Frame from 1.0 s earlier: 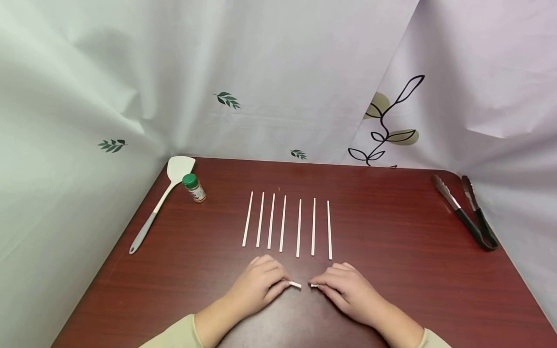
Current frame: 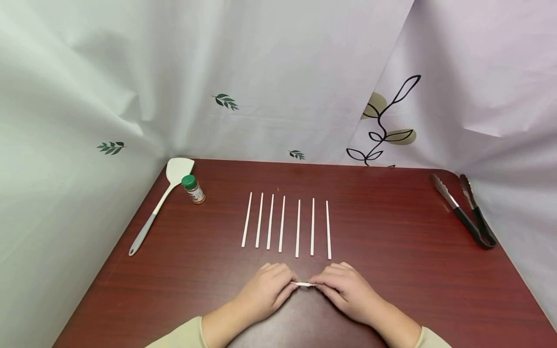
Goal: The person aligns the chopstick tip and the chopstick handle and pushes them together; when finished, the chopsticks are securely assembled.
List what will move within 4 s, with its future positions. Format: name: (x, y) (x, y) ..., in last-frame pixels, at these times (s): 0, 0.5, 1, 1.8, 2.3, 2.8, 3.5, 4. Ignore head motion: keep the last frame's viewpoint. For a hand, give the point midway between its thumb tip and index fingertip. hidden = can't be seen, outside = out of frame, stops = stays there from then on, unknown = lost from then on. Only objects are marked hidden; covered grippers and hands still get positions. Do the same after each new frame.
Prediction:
white chopstick handle: (299, 283) (299, 283) (298, 286) (300, 285) (300, 287) (302, 287) (306, 284) (319, 279)
white chopstick tip: (313, 285) (315, 284) (313, 288) (325, 284) (326, 288) (328, 288) (335, 283) (341, 255)
left hand: (295, 289) (295, 289) (295, 291) (295, 291) (295, 292) (296, 292) (300, 290) (313, 299)
right hand: (309, 289) (310, 290) (308, 292) (312, 292) (312, 295) (311, 296) (317, 289) (339, 255)

